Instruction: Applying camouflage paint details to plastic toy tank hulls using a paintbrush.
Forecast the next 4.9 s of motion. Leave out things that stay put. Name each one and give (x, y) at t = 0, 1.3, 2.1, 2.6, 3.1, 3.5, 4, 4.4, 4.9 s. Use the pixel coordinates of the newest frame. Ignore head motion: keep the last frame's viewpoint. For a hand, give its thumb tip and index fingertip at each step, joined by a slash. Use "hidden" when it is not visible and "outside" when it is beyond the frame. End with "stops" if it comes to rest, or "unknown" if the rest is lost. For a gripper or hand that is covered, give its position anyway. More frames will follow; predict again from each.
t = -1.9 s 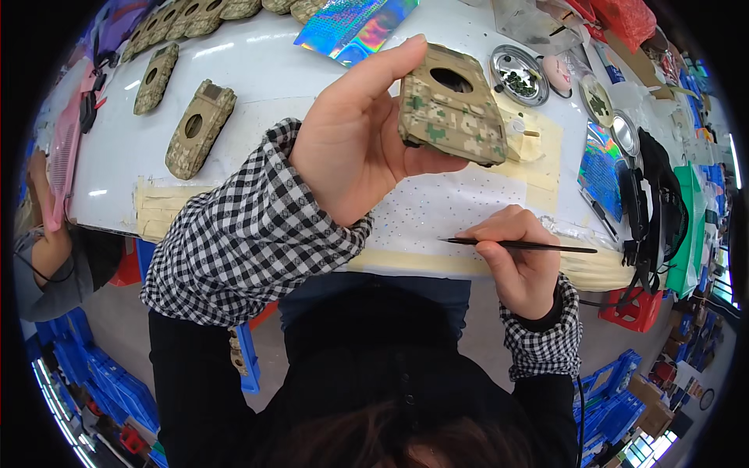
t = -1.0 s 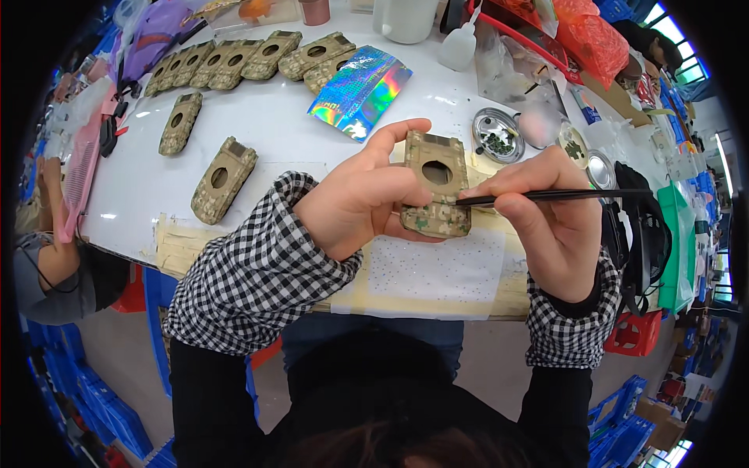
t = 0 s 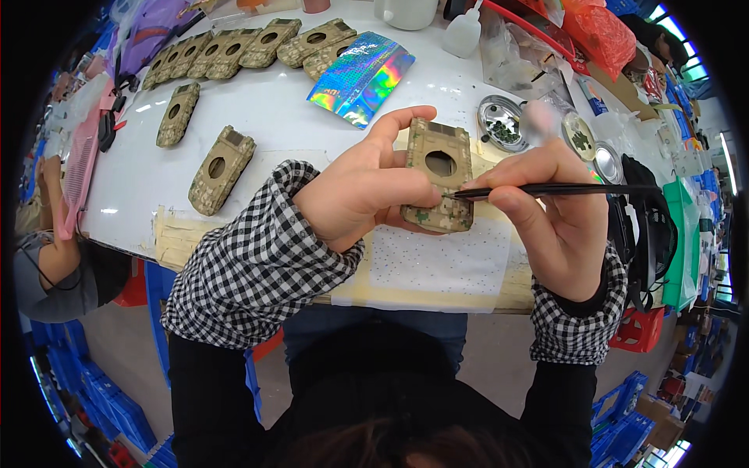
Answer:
camouflage toy tank hull: (439, 175) (437, 171) (447, 156) (446, 153) (444, 154) (439, 151) (435, 152) (440, 164) (443, 164)
black tweezers: (552, 188) (547, 191) (565, 171) (566, 171) (565, 174) (591, 190) (547, 207) (575, 202) (561, 198)
small thin applicator stick: (509, 180) (509, 180) (509, 180) (509, 180) (509, 180) (509, 180) (509, 179) (523, 172) (500, 168)
left hand: (430, 193)/(431, 122) (425, 176)/(432, 122) (400, 115)/(434, 110) (402, 118)/(430, 105) (401, 119)/(431, 107) (395, 120)/(424, 104) (397, 124)/(424, 107) (406, 130)/(436, 113) (406, 130)/(436, 113)
right hand: (493, 194)/(501, 192) (497, 196)/(504, 178) (536, 164)/(528, 151) (532, 164)/(526, 151) (521, 170)/(519, 146) (565, 175)/(566, 162) (518, 185)/(527, 173) (535, 180)/(538, 168) (523, 168)/(523, 163)

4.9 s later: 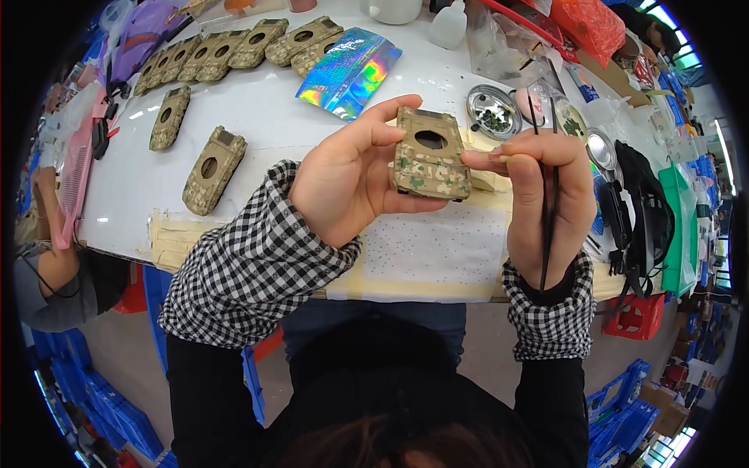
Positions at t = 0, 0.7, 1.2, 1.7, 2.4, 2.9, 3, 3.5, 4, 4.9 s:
black tweezers: (550, 181) (567, 191) (539, 246) (479, 247) (488, 246) (522, 281) (518, 283) (512, 287) (511, 286) (561, 257)
small thin applicator stick: (486, 153) (523, 156) (496, 168) stops
left hand: (392, 122)/(423, 104) (389, 121)/(423, 103) (385, 114)/(417, 96) (382, 111)/(415, 96) stops
right hand: (510, 153)/(510, 148) (541, 154)/(545, 154) (522, 257)/(539, 185) (435, 257)/(438, 246) (443, 254)/(448, 244) (491, 283)/(494, 277) (487, 285)/(490, 280) (477, 285)/(482, 280) (478, 284)/(480, 280) (543, 254)/(539, 245)

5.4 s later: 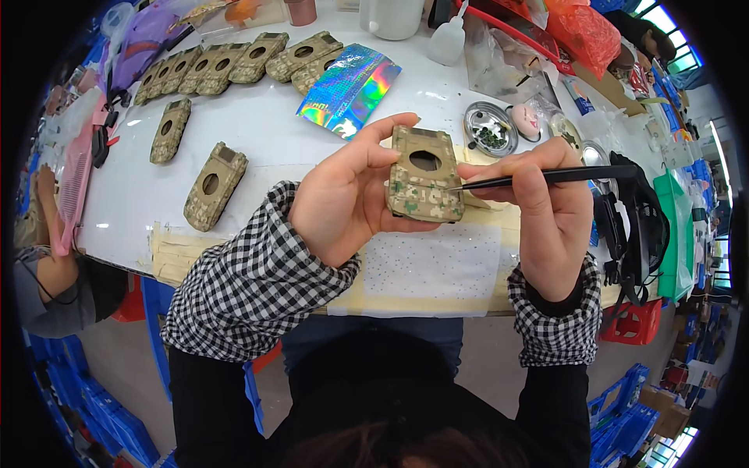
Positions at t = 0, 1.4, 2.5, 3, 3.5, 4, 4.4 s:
right hand: (532, 162)/(510, 170) (523, 171)/(505, 173) (520, 179)/(508, 177) stops

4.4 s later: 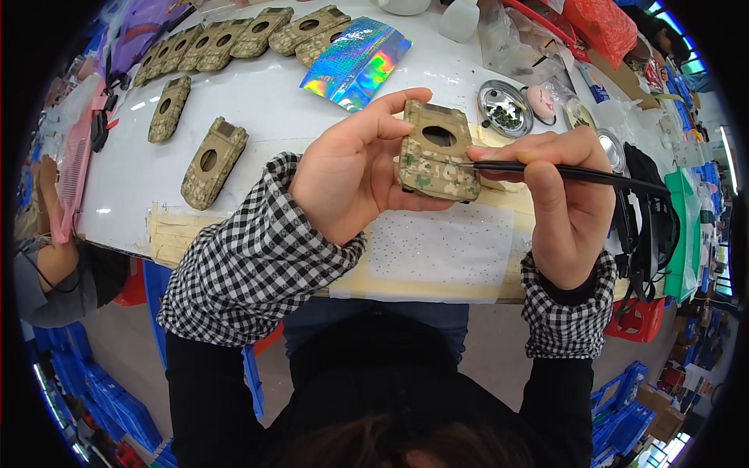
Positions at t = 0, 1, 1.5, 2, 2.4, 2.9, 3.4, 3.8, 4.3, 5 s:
black tweezers: hidden (564, 171) (563, 170) (563, 170) (562, 170) (564, 175) (558, 181) (557, 185) stops

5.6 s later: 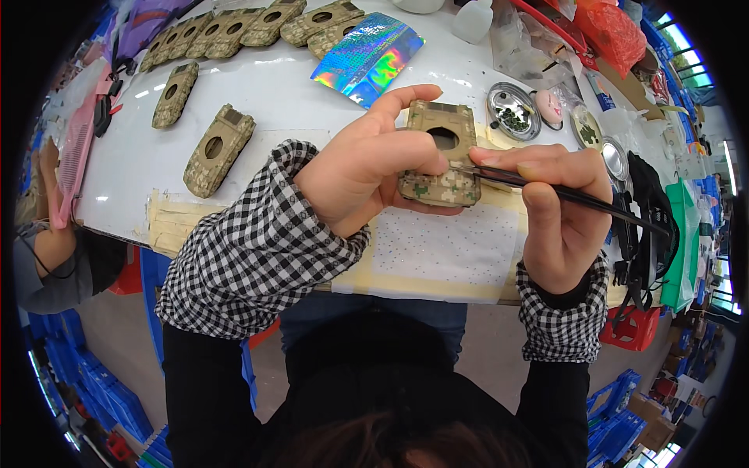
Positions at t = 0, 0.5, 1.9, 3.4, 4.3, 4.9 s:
camouflage toy tank hull: (440, 153) (440, 151) (441, 173) (430, 141) (427, 131) (429, 133)
black tweezers: (564, 193) (611, 184) (560, 205) (574, 217) (482, 216) (481, 215)
small thin applicator stick: hidden (520, 169) (494, 164) (517, 168) stops
left hand: (440, 156)/(438, 98) (433, 140)/(441, 94) (435, 154)/(462, 115) (418, 123)/(436, 85) (417, 118)/(424, 82) (418, 118)/(427, 84)
right hand: (525, 185)/(526, 170) (593, 178)/(576, 148) (518, 178)/(516, 168) (537, 224)/(554, 161) (443, 226)/(448, 220) (442, 225)/(447, 222)

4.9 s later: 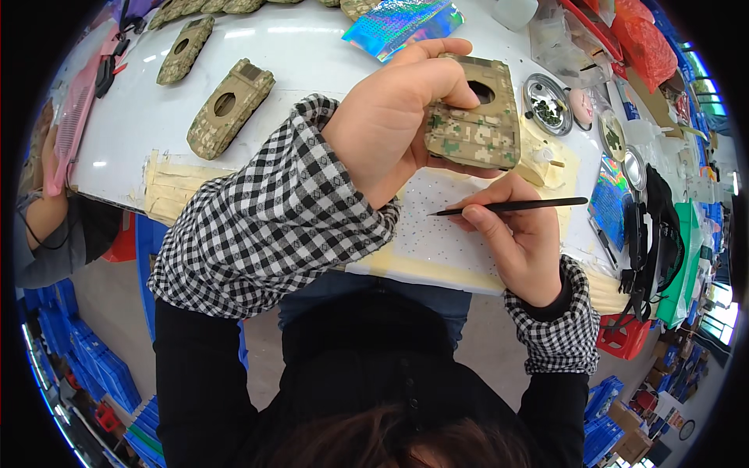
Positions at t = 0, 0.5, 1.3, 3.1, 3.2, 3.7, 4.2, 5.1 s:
camouflage toy tank hull: (474, 112) (471, 106) (479, 151) stops
black tweezers: (510, 206) (531, 211) (626, 185) (619, 188) stops
left hand: (471, 95)/(473, 61) (464, 87)/(464, 51) (484, 129)/(503, 99) stops
right hand: (470, 212)/(474, 208) (496, 210)/(497, 208) (605, 176)/(585, 165) (592, 182)/(578, 169) stops

